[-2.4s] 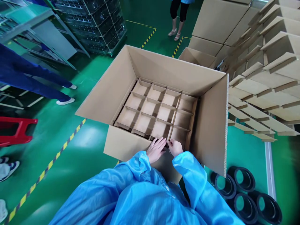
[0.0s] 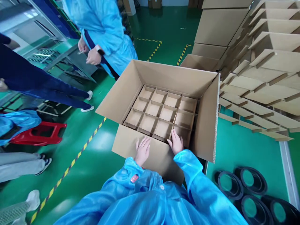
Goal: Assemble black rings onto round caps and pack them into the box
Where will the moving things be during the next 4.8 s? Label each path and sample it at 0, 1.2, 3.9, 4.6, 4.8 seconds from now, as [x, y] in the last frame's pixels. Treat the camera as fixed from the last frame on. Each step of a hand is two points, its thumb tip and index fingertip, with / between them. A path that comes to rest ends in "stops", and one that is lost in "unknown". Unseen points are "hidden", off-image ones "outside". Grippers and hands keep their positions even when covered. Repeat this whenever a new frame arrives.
left hand: [148, 146]/[151, 140] [138, 136]/[143, 136] unknown
right hand: [169, 139]/[171, 131] [155, 137]/[155, 130] outside outside unknown

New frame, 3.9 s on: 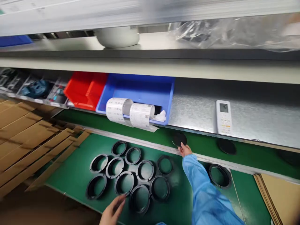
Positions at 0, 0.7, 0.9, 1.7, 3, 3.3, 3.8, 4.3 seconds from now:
round black vent cap: [179, 139] [151, 204] [151, 219] outside [155, 224] [157, 224] outside outside
right hand: [180, 139]/[180, 146] [160, 220]/[158, 222] [168, 224]/[163, 212] outside [174, 213]/[161, 216] [175, 214]/[162, 215] [175, 220]/[163, 223] outside

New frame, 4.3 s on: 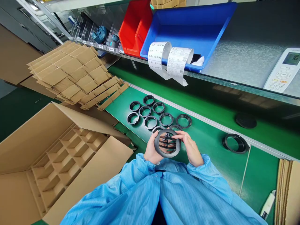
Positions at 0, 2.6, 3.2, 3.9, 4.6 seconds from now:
round black vent cap: [167, 143] [190, 119] stops
round black vent cap: [246, 120] [225, 106] [166, 136] [164, 148] [166, 145]
left hand: [159, 131]/[170, 131] [160, 132]/[162, 131] [157, 129]/[166, 126] [154, 136]/[168, 136] [156, 133]/[169, 137]
right hand: [185, 137]/[174, 138] [223, 105]/[221, 108] [177, 137]/[176, 136] [175, 140]/[165, 140] [180, 142]/[169, 137]

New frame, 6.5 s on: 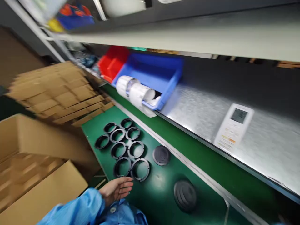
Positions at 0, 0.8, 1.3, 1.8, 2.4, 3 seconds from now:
round black vent cap: hidden [156, 168] [115, 194] [111, 198] [113, 194] [113, 196]
left hand: [129, 178]/[130, 180] [148, 187]/[148, 159] [103, 174]/[122, 184] [94, 190]/[109, 189] [93, 185]/[109, 188] [112, 180]/[123, 183]

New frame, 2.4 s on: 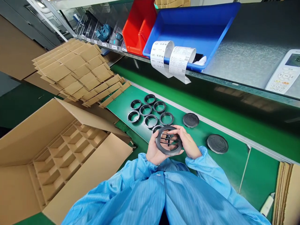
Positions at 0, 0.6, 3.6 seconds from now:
round black vent cap: [169, 141] [165, 145] [58, 148]
left hand: [159, 131]/[171, 132] [161, 135]/[168, 138] [69, 147]/[54, 143]
right hand: [180, 128]/[169, 133] [164, 155]/[166, 132] unknown

